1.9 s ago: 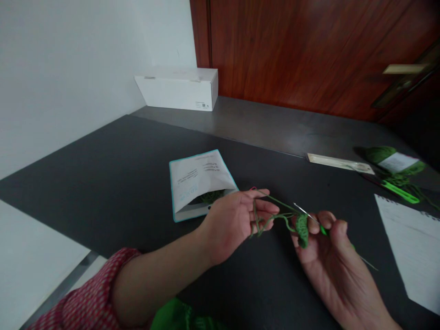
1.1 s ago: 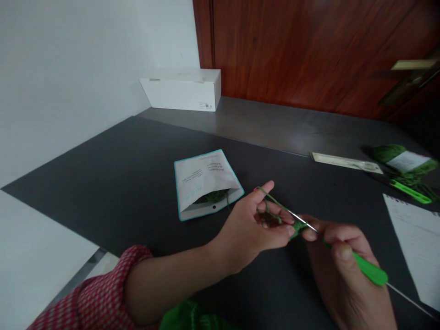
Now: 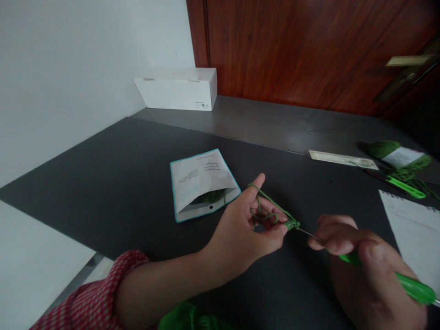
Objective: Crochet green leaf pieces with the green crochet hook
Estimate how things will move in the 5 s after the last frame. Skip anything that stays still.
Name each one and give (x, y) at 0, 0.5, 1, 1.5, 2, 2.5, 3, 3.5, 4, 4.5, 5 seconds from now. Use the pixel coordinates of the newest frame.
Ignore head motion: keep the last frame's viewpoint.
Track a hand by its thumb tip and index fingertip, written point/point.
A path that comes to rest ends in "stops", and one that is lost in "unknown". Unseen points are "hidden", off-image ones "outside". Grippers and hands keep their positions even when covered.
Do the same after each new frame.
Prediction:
green-handled crochet hook: (385, 273) (355, 311) (356, 314) (357, 316) (367, 311) (367, 313) (350, 317) (337, 315) (350, 312) (353, 320) (356, 321)
green crocheted leaf: (290, 224) (287, 223) (285, 220) (282, 217) (280, 217) (281, 218) (282, 219) (283, 228) (285, 218) stops
left hand: (293, 230)/(263, 176) (286, 228)/(267, 174) (278, 224)/(267, 174) (276, 222)/(271, 177) (280, 222)/(255, 167) (277, 222)/(258, 169) (276, 225)/(262, 172) (278, 230)/(286, 177) (279, 221)/(261, 167) (279, 219)/(254, 164) (277, 218)/(253, 164)
right hand: (367, 248)/(334, 254) (324, 290)/(307, 274) unknown

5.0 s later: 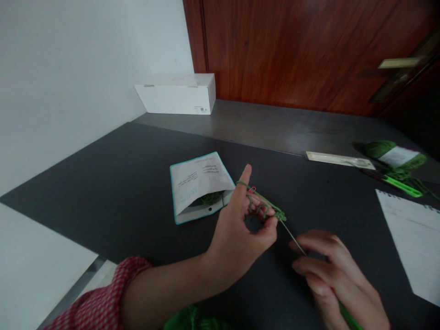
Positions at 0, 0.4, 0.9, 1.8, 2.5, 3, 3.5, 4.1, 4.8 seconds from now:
green-handled crochet hook: (345, 313) (344, 312) (347, 309) (334, 314) (338, 313) (333, 315) (354, 269) (330, 294) (327, 276)
left hand: (272, 218)/(249, 166) (274, 220)/(250, 167) (267, 222)/(258, 170) (270, 221)/(255, 171) (272, 223)/(257, 170) (273, 224)/(258, 172) (272, 224)/(263, 175) (273, 230)/(276, 181) (286, 227)/(259, 175)
right hand: (311, 283)/(293, 276) (311, 284)/(294, 274) (311, 278)/(296, 276) (292, 260)/(287, 266) (296, 260)/(289, 268) (289, 258)/(286, 265) (305, 235)/(303, 257) (293, 247)/(291, 261) (295, 249)/(291, 241)

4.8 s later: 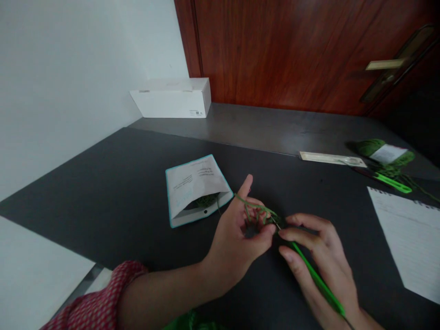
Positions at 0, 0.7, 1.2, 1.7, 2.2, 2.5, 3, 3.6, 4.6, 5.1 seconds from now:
green-handled crochet hook: (313, 273) (369, 245) (412, 262) (438, 282) (430, 267) (418, 290) (372, 314) (347, 300) (408, 272) (429, 273)
green crocheted leaf: (269, 218) (321, 260) (379, 309) outside (367, 295) (316, 261) (306, 243) (297, 241) (290, 247) (297, 263)
left hand: (275, 228)/(249, 177) (242, 186)/(253, 186) (190, 206)/(206, 204) (353, 284)/(390, 305) (332, 216)/(358, 250) (332, 264)/(318, 209) (316, 239)/(290, 184) (315, 241)/(292, 195) (303, 245)/(289, 198) (313, 260)/(306, 213)
right hand: (284, 249)/(279, 241) (343, 227)/(335, 261) (373, 246)/(382, 308) (405, 267)/outside (390, 247)/(375, 301) (361, 258)/(330, 276) (333, 275)/(310, 271) (313, 282)/(301, 262) (351, 232)/(340, 267) (365, 238)/(358, 281)

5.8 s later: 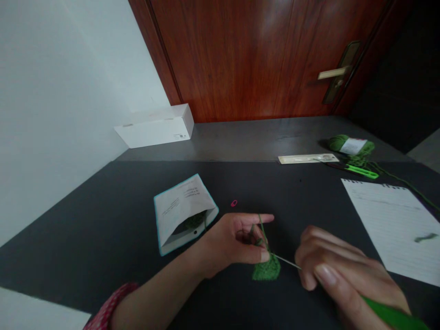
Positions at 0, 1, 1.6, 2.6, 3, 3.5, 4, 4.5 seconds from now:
green-handled crochet hook: (375, 309) (316, 232) (340, 243) (326, 235) (310, 231) (332, 221) (293, 233) (292, 231)
green crocheted leaf: (267, 269) (275, 254) (264, 286) (267, 250) (272, 246) (265, 241) (260, 223) (262, 234)
left hand: (278, 264)/(278, 218) (274, 250)/(275, 210) (270, 289)/(292, 254) (271, 250)/(273, 211) (278, 250)/(268, 211) (266, 240)/(259, 208) (254, 223)/(248, 196) (255, 218)/(252, 195)
right hand: (316, 263)/(311, 295) (298, 218)/(298, 234) (313, 224)/(314, 274) (305, 210)/(303, 246) (296, 207)/(290, 228) (322, 196)/(300, 217) (262, 231)/(271, 240) (264, 239)/(281, 246)

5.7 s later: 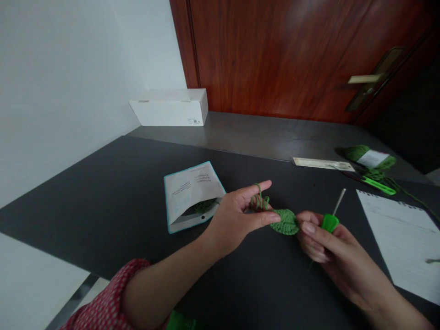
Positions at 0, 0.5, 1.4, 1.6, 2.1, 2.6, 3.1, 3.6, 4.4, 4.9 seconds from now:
green-handled crochet hook: (328, 226) (332, 231) (320, 222) (327, 219) (331, 220) (325, 217) (353, 213) (349, 215) (335, 217) (336, 217)
green crocheted leaf: (285, 222) (284, 220) (284, 217) (279, 208) (288, 212) (292, 212) (324, 211) (323, 215) (310, 220) (310, 219)
left hand: (285, 218)/(272, 182) (281, 213)/(276, 202) (282, 215)/(267, 195) (276, 207)/(265, 194) (283, 211)/(276, 202) (284, 209)/(272, 191) (246, 187)/(248, 190) (307, 221)/(323, 197) (290, 225)/(320, 202) (280, 216)/(311, 190)
right hand: (300, 222)/(296, 227) (297, 221)/(301, 228) (295, 212)/(303, 233) (305, 203)/(301, 222) (301, 209)/(298, 217) (305, 209)/(300, 217) (327, 210)/(331, 210) (326, 215)/(328, 214) (313, 219)/(317, 218) (308, 220)/(319, 222)

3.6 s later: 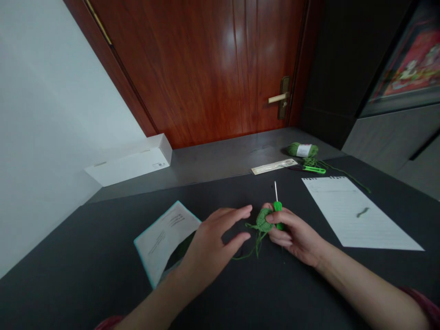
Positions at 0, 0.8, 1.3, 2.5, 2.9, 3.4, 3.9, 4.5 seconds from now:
green-handled crochet hook: (278, 214) (273, 218) (274, 218) (270, 222) (278, 214) (281, 214) (280, 216) (279, 224)
green crocheted leaf: (264, 221) (259, 228) (256, 228) (254, 235) (260, 222) (263, 221) (260, 221) (258, 228)
left hand: (248, 233)/(253, 208) (246, 239)/(251, 214) (236, 235)/(244, 207) (243, 238)/(236, 207) (208, 214)/(204, 195) (235, 236)/(240, 227) (224, 233)/(222, 202) (238, 242)/(231, 210)
right hand: (265, 220)/(268, 218) (260, 226)/(264, 223) (258, 229)/(266, 227) (255, 235)/(264, 234) (258, 218)/(269, 222) (261, 218)/(271, 222) (260, 218)/(269, 223) (258, 227)/(262, 227)

